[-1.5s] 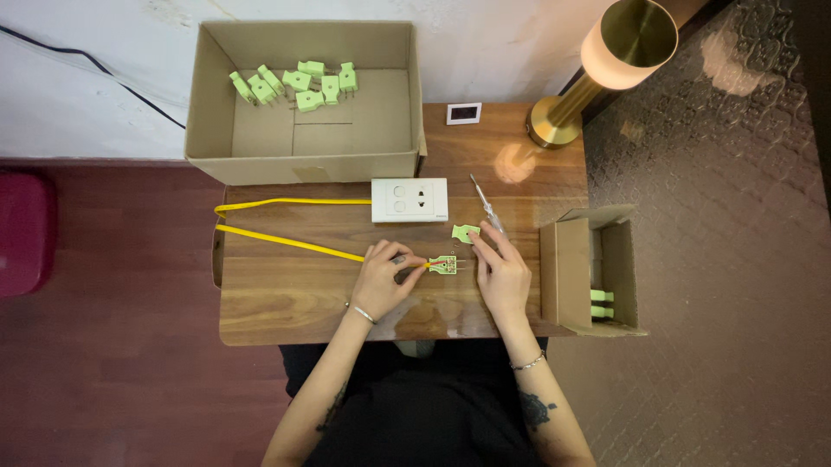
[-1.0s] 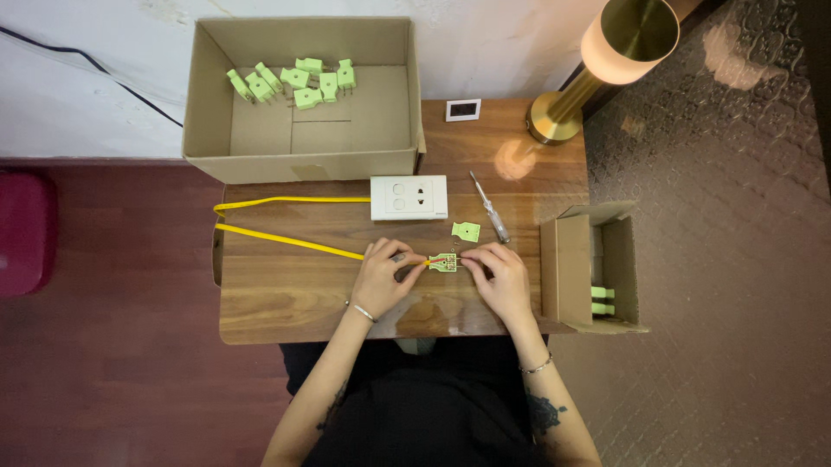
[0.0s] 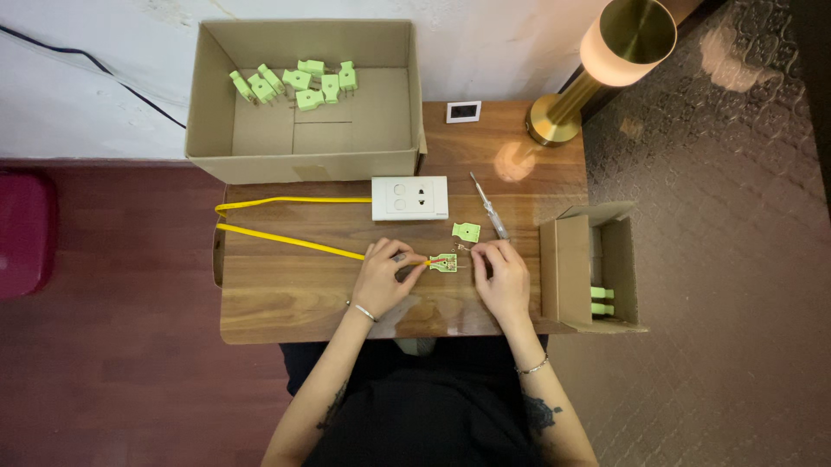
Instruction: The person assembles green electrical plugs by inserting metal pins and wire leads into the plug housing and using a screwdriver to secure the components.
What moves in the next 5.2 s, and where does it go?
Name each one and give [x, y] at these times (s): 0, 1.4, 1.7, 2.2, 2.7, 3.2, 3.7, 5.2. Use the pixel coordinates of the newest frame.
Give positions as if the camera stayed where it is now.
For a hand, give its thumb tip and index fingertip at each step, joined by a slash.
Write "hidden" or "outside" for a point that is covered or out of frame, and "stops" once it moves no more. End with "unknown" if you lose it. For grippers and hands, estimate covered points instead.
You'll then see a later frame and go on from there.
left hand: [422, 268]/[423, 265] [422, 268]/[424, 264] [422, 268]/[424, 264] [422, 268]/[424, 264] [422, 269]/[423, 265] [412, 264]/[412, 264] [407, 242]/[404, 241] [394, 242]/[391, 231]
right hand: [475, 254]/[473, 254] [460, 272]/[461, 268] [463, 270]/[462, 267] [471, 263]/[472, 260] [455, 272]/[455, 255] stops

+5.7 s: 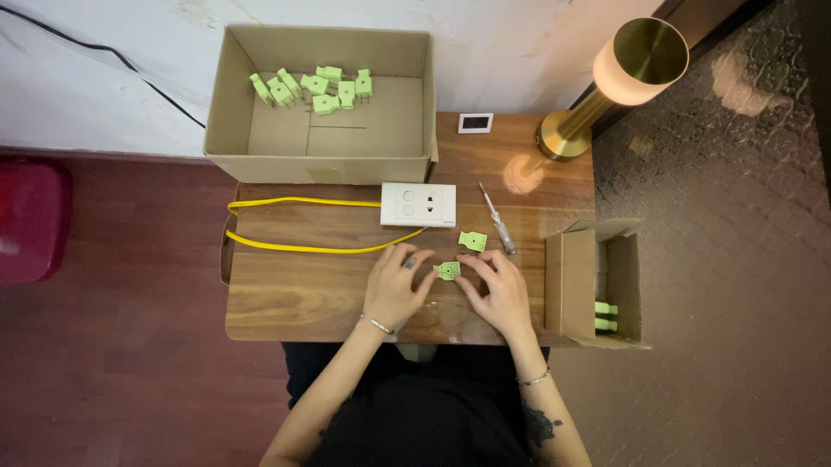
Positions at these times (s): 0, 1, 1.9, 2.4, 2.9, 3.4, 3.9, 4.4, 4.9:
right hand: [458, 279]/[459, 261] [476, 272]/[476, 268] [464, 278]/[464, 275] [465, 280]/[464, 276] [480, 261]/[477, 259] [476, 260]/[476, 262] [466, 267]/[467, 267] [472, 262]/[469, 258] [479, 257]/[480, 246]

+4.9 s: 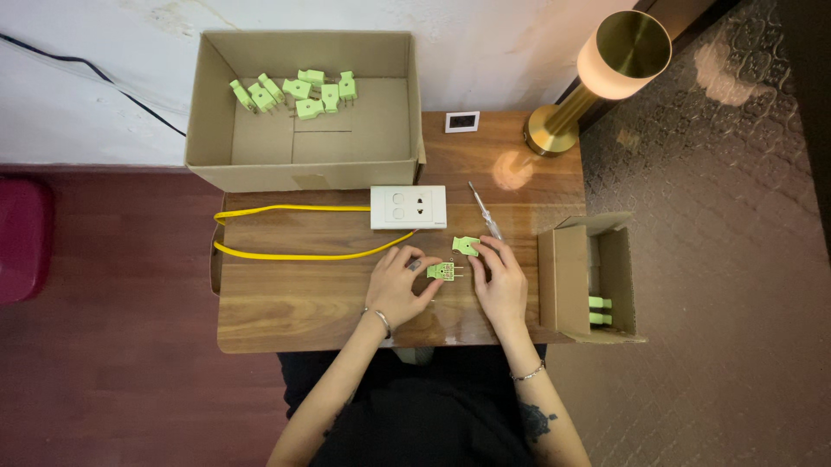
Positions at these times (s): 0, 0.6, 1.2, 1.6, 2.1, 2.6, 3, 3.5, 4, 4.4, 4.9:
green plug cover: [466, 245] [472, 248] [471, 247] [453, 265] [444, 272] [444, 272] [446, 278] [447, 277] [447, 277] stops
left hand: [439, 284]/[438, 266] [439, 284]/[439, 266] [440, 285]/[439, 267] [438, 290]/[439, 259] [438, 290]/[438, 263] [439, 290]/[437, 265] [439, 284]/[438, 274] [440, 285]/[440, 273] [428, 274]/[446, 266] [429, 273]/[444, 269] [422, 270]/[422, 263]
right hand: [472, 258]/[473, 247] [484, 255]/[481, 243] [470, 259]/[480, 243] [454, 278]/[458, 259] [449, 283]/[449, 264] [448, 283]/[449, 264] [450, 284]/[451, 270] [452, 285]/[455, 273] [452, 283]/[456, 267] stops

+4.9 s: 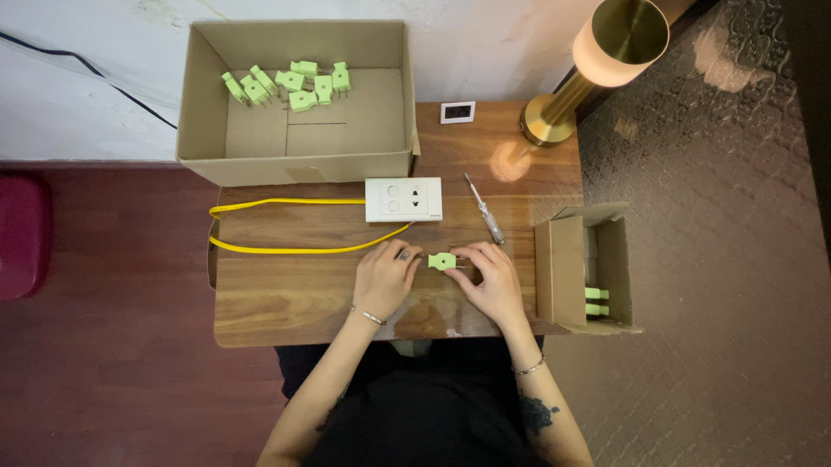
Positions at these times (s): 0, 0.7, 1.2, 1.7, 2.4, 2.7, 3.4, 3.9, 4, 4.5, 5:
green plug housing base: [443, 261] [442, 262] [447, 263] [447, 262] [444, 264] [442, 266] [436, 249] stops
green plug cover: [443, 262] [442, 264] hidden hidden [444, 265] [442, 267] [436, 249] stops
left hand: [417, 262]/[417, 255] [420, 261]/[417, 257] [439, 272]/[439, 267] [440, 270]/[439, 265] [436, 279]/[439, 267] [428, 279]/[438, 270] [433, 263]/[432, 250] [430, 258]/[429, 248] stops
right hand: [446, 269]/[450, 253] [446, 270]/[450, 253] [446, 273]/[449, 255] [446, 273]/[450, 255] [445, 273]/[448, 255] [446, 276]/[448, 254] [462, 256]/[456, 248] [452, 247]/[452, 246] stops

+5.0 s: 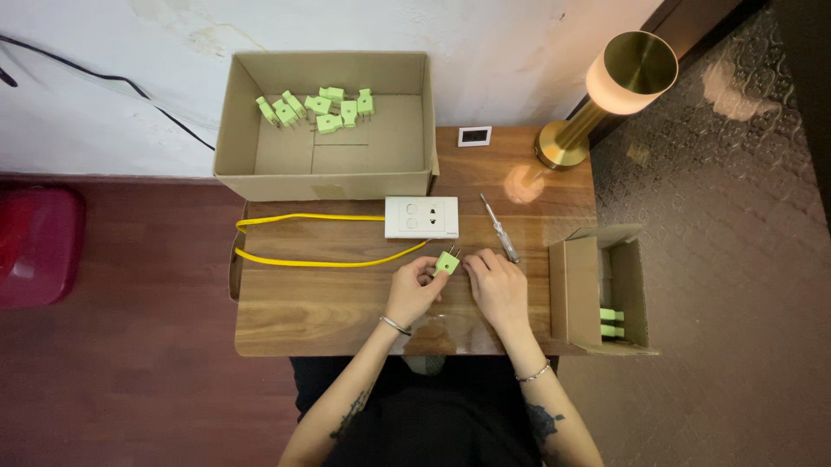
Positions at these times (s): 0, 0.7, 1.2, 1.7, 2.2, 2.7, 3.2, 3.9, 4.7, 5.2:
clear-handled screwdriver: [499, 227] [499, 227] [499, 227] [497, 228] [499, 249] [474, 283] stops
small screw: [462, 263] [451, 267] [448, 268] [445, 264] [442, 261] hidden hidden hidden hidden hidden
right hand: [467, 265]/[468, 266] [456, 270]/[454, 269] [452, 271]/[454, 267] [499, 247]/[510, 238] [504, 259]/[509, 257] [482, 294]/[485, 290] [476, 295]/[479, 292] [478, 297]/[477, 282] [473, 294]/[481, 287] [483, 291]/[483, 277]

